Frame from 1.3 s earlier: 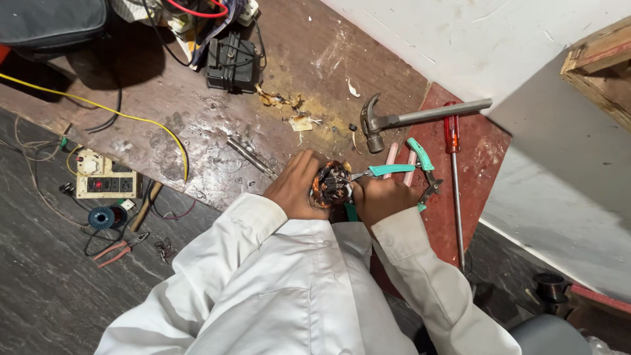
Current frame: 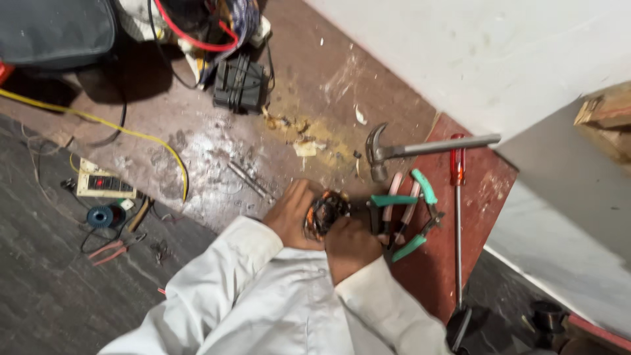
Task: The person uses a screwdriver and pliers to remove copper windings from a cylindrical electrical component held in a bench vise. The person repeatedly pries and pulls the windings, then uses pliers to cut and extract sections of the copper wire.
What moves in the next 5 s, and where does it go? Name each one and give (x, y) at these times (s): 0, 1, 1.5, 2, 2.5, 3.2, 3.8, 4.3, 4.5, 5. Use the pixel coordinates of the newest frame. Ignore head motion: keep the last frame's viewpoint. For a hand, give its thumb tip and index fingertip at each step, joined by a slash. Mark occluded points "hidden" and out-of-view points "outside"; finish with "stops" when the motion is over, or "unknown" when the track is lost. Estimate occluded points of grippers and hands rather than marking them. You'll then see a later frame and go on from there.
motor stator with copper windings: (326, 215) (334, 200) (338, 208) stops
small green-handled screwdriver: hidden (366, 210) (360, 209) (361, 210) (369, 206) (373, 198) (355, 199) (370, 211) stops
left hand: (326, 241)/(322, 190) (328, 228)/(326, 173) (332, 233)/(330, 186) (333, 232)/(331, 185) (332, 231)/(330, 186) (334, 232)/(329, 189) (332, 236)/(332, 187) stops
right hand: (347, 226)/(352, 225) (362, 214)/(361, 206) (361, 212)/(362, 206) (364, 213)/(366, 208) (366, 211)/(365, 207) (371, 204)/(366, 201) (363, 198)/(360, 203) (366, 215)/(368, 209) stops

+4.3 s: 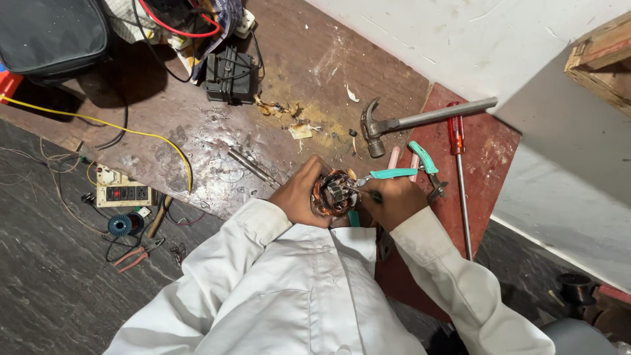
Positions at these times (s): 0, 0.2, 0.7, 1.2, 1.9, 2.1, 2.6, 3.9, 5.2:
small green-handled screwdriver: (367, 193) (366, 195) (364, 191) (349, 203) (356, 206) (357, 207) (369, 199) stops
right hand: (363, 198)/(365, 191) (361, 198)/(363, 192) (361, 194)/(363, 190) (349, 211)/(354, 212) (352, 212)/(359, 208) (351, 211)/(363, 198) (363, 200)/(369, 194) (356, 191)/(361, 193) (361, 191)/(363, 191)

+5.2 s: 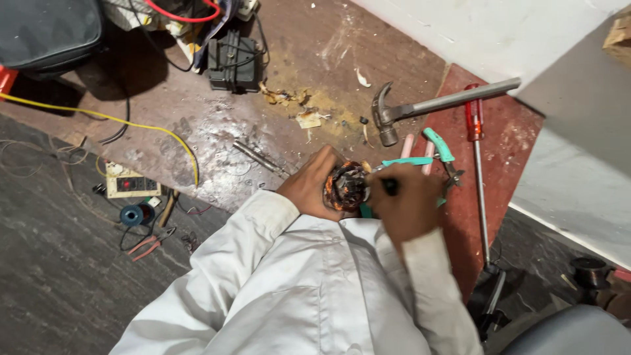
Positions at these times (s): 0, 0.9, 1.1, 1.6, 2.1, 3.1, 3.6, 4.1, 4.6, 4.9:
motor stator with copper windings: (345, 186) (342, 176) (343, 175) (340, 167) (338, 171) (332, 159) (329, 174) (337, 186) (334, 194) (334, 195)
small green-handled screwdriver: (380, 183) (374, 186) (381, 182) (420, 181) (369, 189) (350, 181) (363, 191) (370, 203) (358, 210) (359, 209)
left hand: (340, 216)/(336, 158) (339, 200)/(349, 156) (337, 202)/(350, 152) (334, 187)/(340, 146) (330, 191)/(340, 143) (336, 189)/(323, 136) (329, 201)/(317, 150) (331, 215)/(332, 160) (322, 220)/(333, 167) (323, 220)/(333, 168)
right hand: (370, 179)/(372, 180) (367, 189)/(373, 180) (396, 173)/(395, 178) (414, 167)/(414, 174) (365, 158)/(374, 155) (371, 155)/(359, 169) (367, 208)/(373, 190) (369, 206)/(370, 199) (353, 212)/(358, 206) (355, 212)/(360, 206)

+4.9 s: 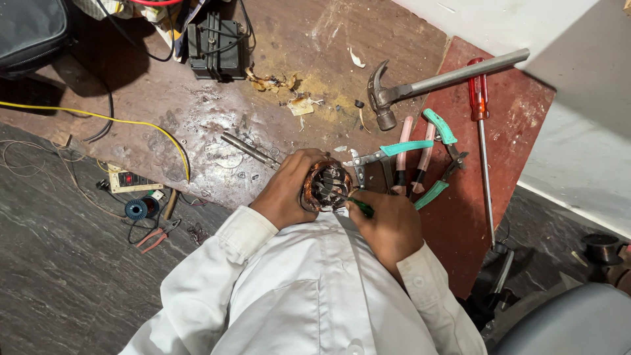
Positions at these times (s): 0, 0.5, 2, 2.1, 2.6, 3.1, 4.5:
motor stator with copper windings: (326, 186) (326, 190) (324, 196) (323, 194) (325, 195) (323, 200) (325, 173)
small green-handled screwdriver: (353, 201) (341, 194) (358, 209) (358, 209) (356, 207) (360, 199) (316, 150)
left hand: (316, 213)/(324, 158) (318, 215)/(330, 163) (307, 224)/(329, 170) (310, 223)/(329, 169) (312, 222)/(329, 170) (321, 222)/(328, 174) (332, 202)/(308, 148)
right hand: (348, 205)/(354, 197) (334, 199)/(343, 199) (358, 212)/(359, 203) (357, 212)/(359, 202) (355, 210)/(355, 200) (355, 202)/(358, 192) (383, 178)/(382, 143)

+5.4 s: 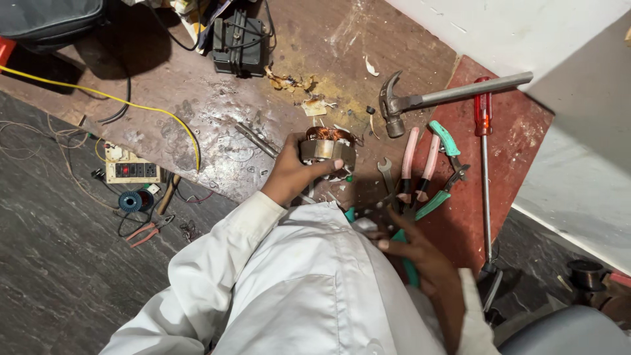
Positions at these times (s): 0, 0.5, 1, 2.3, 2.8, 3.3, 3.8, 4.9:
motor stator with copper windings: (328, 152) (340, 166) (344, 173) (335, 185) (342, 194) (354, 198) (367, 192) (372, 190)
teal-handled metal snips: (385, 225) (386, 226) (410, 249) (394, 233) (391, 222) (395, 220) (390, 223) (385, 235)
left hand: (337, 166)/(310, 136) (349, 199)/(323, 137) (345, 207)/(344, 146) (326, 167)/(328, 168) (358, 174)/(362, 169) (381, 182)/(367, 183) (377, 220)/(372, 149) (363, 219)/(368, 166)
right hand: (382, 249)/(384, 215) (398, 255)/(398, 226) (409, 278)/(403, 246) (394, 245)/(398, 207) (380, 225)/(397, 189) (400, 239)/(406, 191) (391, 244)/(378, 222) (387, 272)/(370, 257)

